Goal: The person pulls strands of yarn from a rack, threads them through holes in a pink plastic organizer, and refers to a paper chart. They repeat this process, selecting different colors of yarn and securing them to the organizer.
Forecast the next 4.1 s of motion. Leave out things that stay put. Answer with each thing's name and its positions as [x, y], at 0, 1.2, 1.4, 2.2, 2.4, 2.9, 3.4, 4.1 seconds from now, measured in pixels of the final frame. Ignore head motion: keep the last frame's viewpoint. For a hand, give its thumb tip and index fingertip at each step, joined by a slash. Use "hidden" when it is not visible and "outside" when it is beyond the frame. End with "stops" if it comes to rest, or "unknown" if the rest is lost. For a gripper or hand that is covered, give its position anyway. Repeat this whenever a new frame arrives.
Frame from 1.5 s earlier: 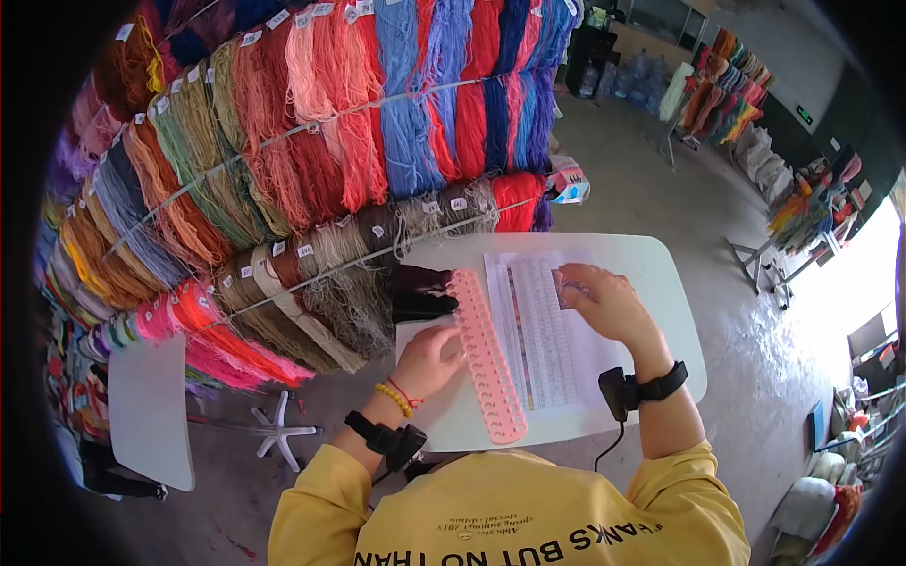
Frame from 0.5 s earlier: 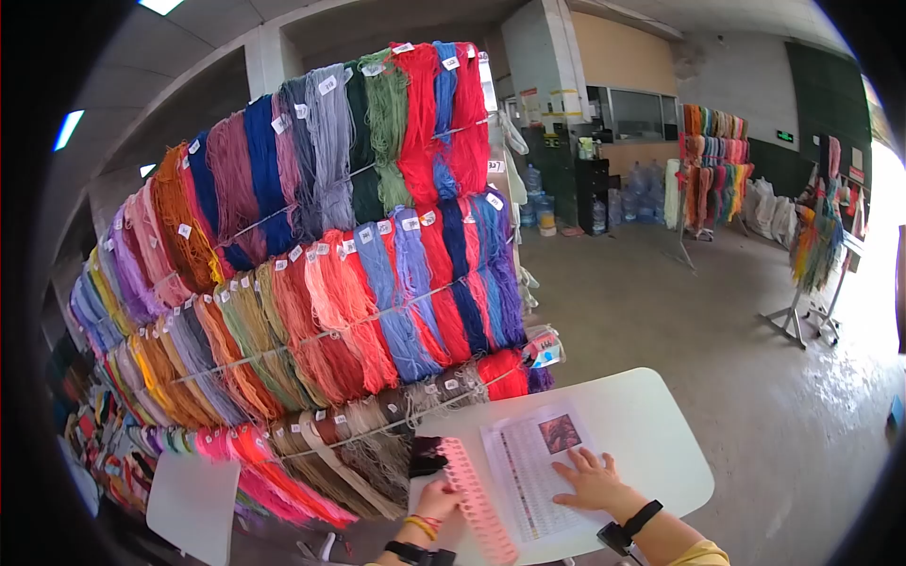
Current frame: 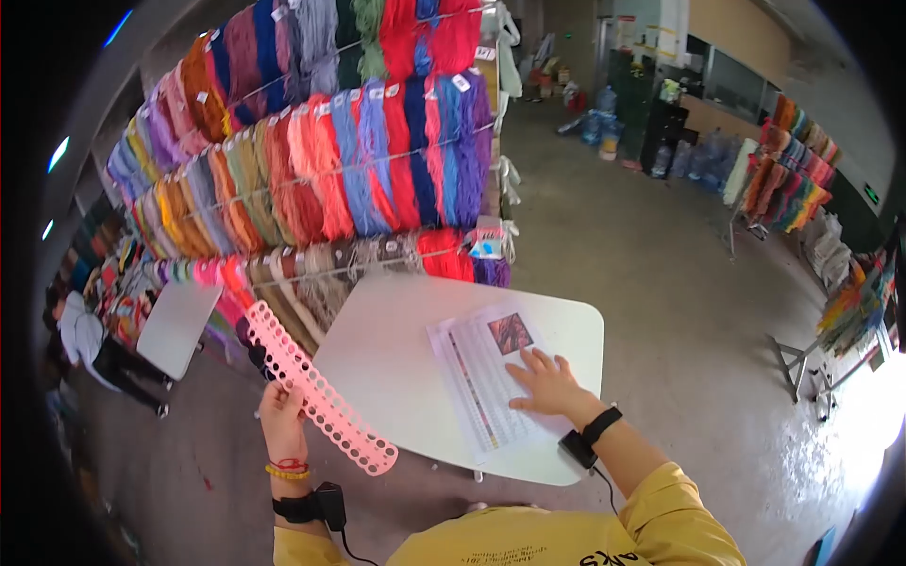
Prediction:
pink plastic thread organizer: [314, 392] [491, 393] [489, 394] [486, 396] [483, 396] [453, 403] [438, 414] [472, 385]
white rolling table: [460, 371] [458, 360] [468, 361] [477, 363] [474, 362] [438, 373] [422, 380] [425, 366]
printed paper color chart: [495, 374] [502, 347] [502, 347] [502, 347] [502, 347] [502, 347] [502, 347] [467, 323]
left hand: [296, 387]/[295, 386] [473, 393]/[458, 394] [474, 394]/[462, 398] [468, 389]/[464, 396] [464, 389]/[459, 399] [435, 401]/[427, 404] [426, 414]/[419, 416] [463, 386]/[448, 400]
right hand: [514, 407]/[512, 368] [538, 279]/[545, 267] [541, 282]/[549, 271] [531, 287]/[535, 276] [532, 287]/[535, 273] [515, 304]/[515, 280] [518, 358]/[491, 335] [529, 317]/[505, 311]

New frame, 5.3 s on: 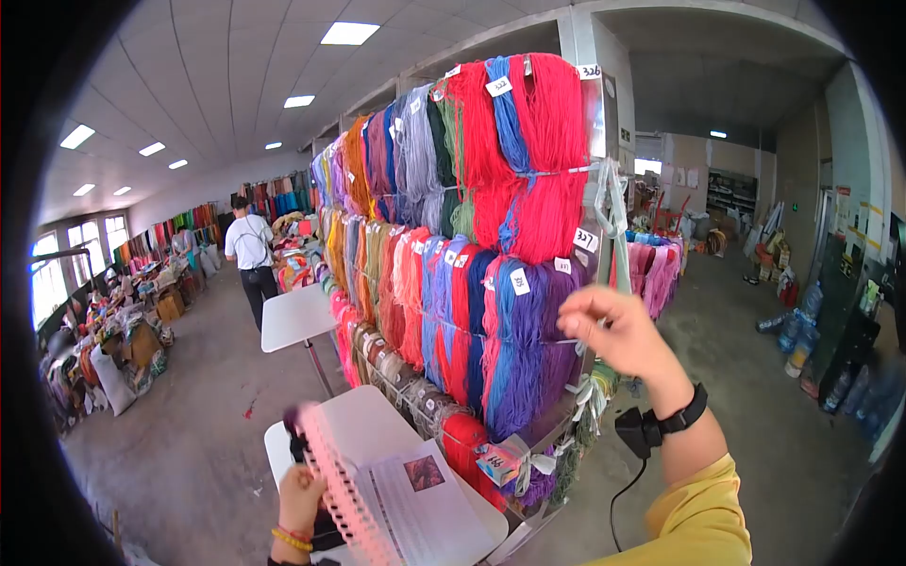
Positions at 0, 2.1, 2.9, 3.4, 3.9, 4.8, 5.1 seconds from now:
pink plastic thread organizer: [344, 495] [344, 512] [350, 529] [358, 544] [367, 542] [363, 543] [360, 544]
red yarn strand: hidden [581, 92] [579, 79] [615, 139] [528, 424] [395, 512] [396, 518]
left hand: [323, 480]/[315, 477] [336, 532]/[335, 531] [336, 531]/[334, 531] [339, 529]/[340, 534] [348, 528]/[348, 536] [343, 526]/[343, 518] [342, 530]/[348, 523]
right hand: [568, 321]/[567, 314] [574, 87]/[573, 94] [580, 80]/[585, 80] [618, 145]/[612, 154] [523, 507]/[531, 498] [347, 519]/[346, 515] [347, 530]/[348, 522]

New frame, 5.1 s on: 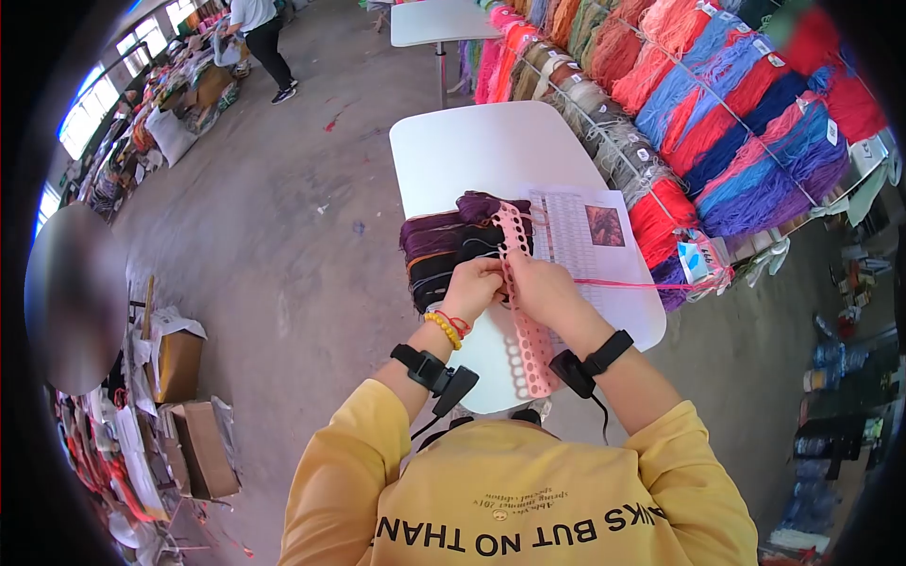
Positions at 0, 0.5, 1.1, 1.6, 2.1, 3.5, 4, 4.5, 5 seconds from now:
pink plastic thread organizer: [521, 301] [523, 303] [520, 299] [522, 293] [528, 294] [528, 280] [520, 285] [529, 287] [531, 290]
red yarn strand: [620, 284] [613, 286] [600, 282] [577, 275] [380, 273] [438, 261] stops
left hand: [502, 277]/[510, 267] [501, 266]/[504, 265] [492, 265]/[490, 266] [475, 255]/[490, 261] [291, 235]/[288, 224] [510, 280]/[512, 279] [503, 277]/[502, 281] [514, 279]/[512, 284] [516, 283]/[511, 284]
right hand: [514, 278]/[519, 267] [515, 270]/[520, 259] [516, 276]/[518, 265] [512, 293]/[526, 255] [518, 291]/[538, 248] [516, 291]/[526, 248] [563, 256]/[565, 243] [567, 272]/[575, 243] [573, 280]/[584, 250]

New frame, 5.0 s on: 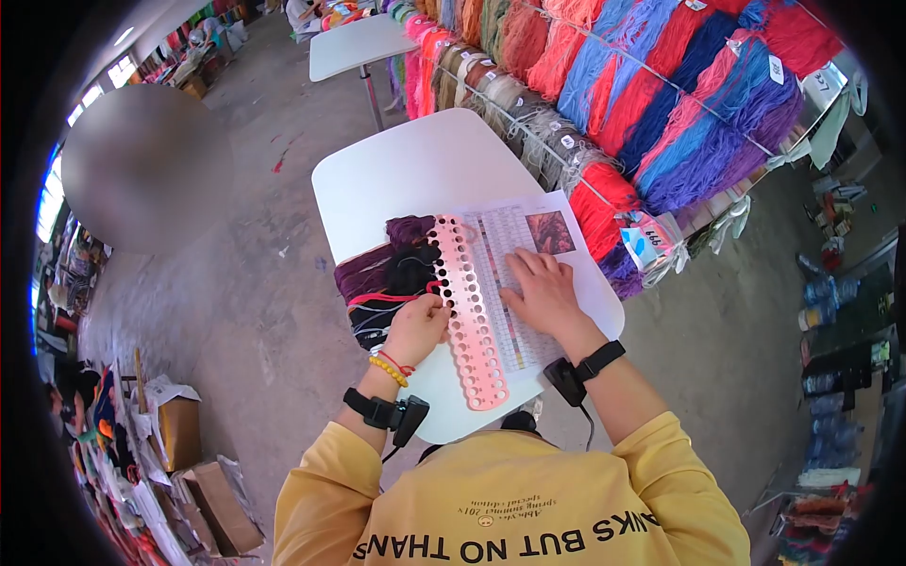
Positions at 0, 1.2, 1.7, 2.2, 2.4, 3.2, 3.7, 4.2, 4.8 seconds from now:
purple yarn strand: hidden hidden hidden [771, 117] [774, 126] [808, 109] [693, 311] [685, 318] [567, 312]
left hand: [447, 309]/[445, 311] [446, 309]/[443, 309] [453, 309]/[449, 309] [453, 309]/[450, 309] [453, 309]/[449, 309] [455, 311]/[451, 311] [458, 309]/[455, 313] [459, 309]/[456, 305] [451, 307]/[453, 293]
right hand: [508, 294]/[514, 260] [806, 136]/[807, 134] [794, 118]/[794, 117] [791, 121]/[790, 120] [799, 129]/[793, 128] [824, 116]/[822, 119] [683, 366]/[683, 370] [699, 318]/[695, 312] [466, 294]/[468, 288]

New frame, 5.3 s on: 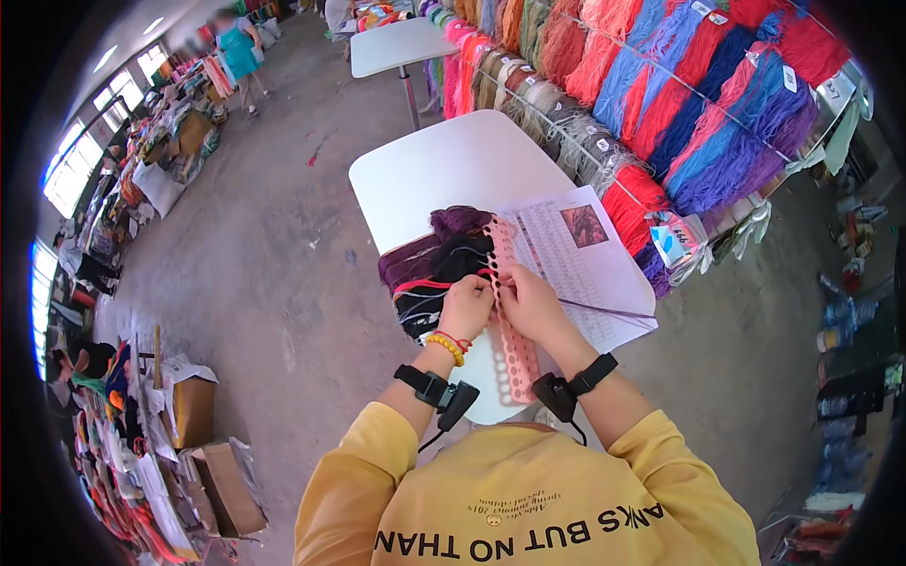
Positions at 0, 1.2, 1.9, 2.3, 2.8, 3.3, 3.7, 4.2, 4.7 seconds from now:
purple yarn strand: [595, 307] [370, 320] [434, 300] stops
left hand: [490, 288]/[490, 288] [270, 305]/[260, 292] [500, 314]/[496, 311] stops
right hand: [503, 286]/[505, 278] [502, 323]/[512, 280] [579, 317]/[581, 290] [589, 327]/[590, 300] [565, 301]/[562, 274] [548, 291]/[543, 263] [549, 291]/[545, 260] [548, 292]/[544, 262] [657, 124]/[656, 123]

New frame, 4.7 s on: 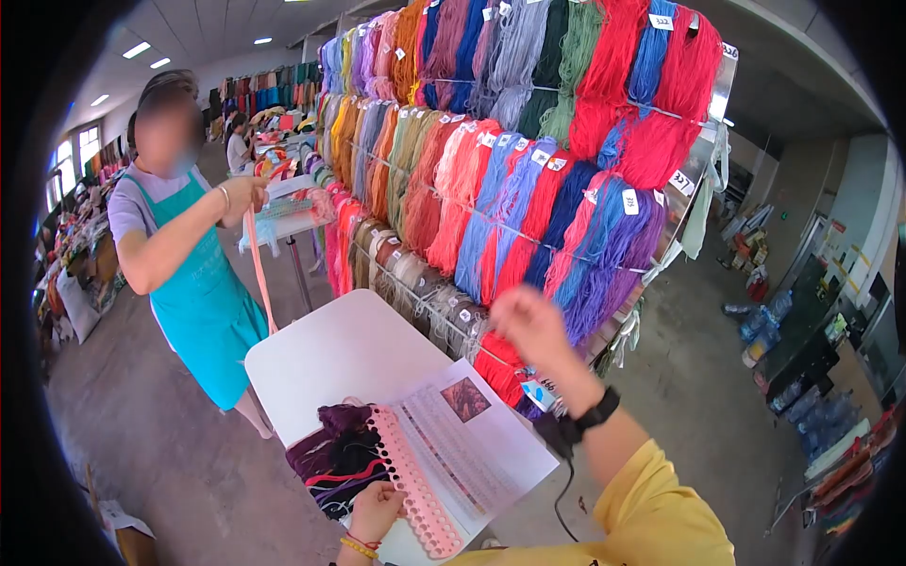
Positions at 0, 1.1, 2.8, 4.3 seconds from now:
coral pink yarn strand: hidden [571, 211] [568, 208] [641, 446]
right hand: [496, 312]/[495, 311] [559, 195]/[559, 200] [559, 192]/[560, 194] [572, 433]/[569, 426]

